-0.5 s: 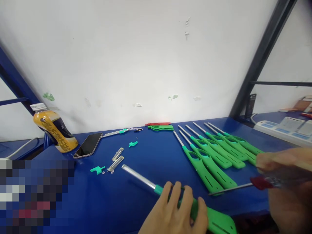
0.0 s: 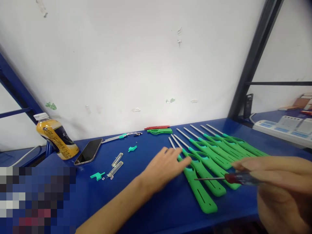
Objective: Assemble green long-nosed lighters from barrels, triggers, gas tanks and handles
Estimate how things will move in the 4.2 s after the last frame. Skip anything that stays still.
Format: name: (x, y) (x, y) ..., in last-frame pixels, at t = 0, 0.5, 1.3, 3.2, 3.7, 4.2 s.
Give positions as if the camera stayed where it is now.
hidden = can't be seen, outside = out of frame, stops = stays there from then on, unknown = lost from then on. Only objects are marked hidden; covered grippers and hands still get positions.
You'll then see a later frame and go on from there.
green long-nosed lighter: (191, 177) (188, 168) stops
red-handled screwdriver: hidden (163, 192) (176, 166) stops
green handle shell half: (160, 131) (158, 143) (151, 177) (138, 170) stops
green handle shell half: (160, 132) (158, 145) (151, 183) hidden hidden (146, 200)
metal barrel with teal collar and wires: (122, 136) (122, 136) (122, 136) (122, 136) (121, 155) (120, 202)

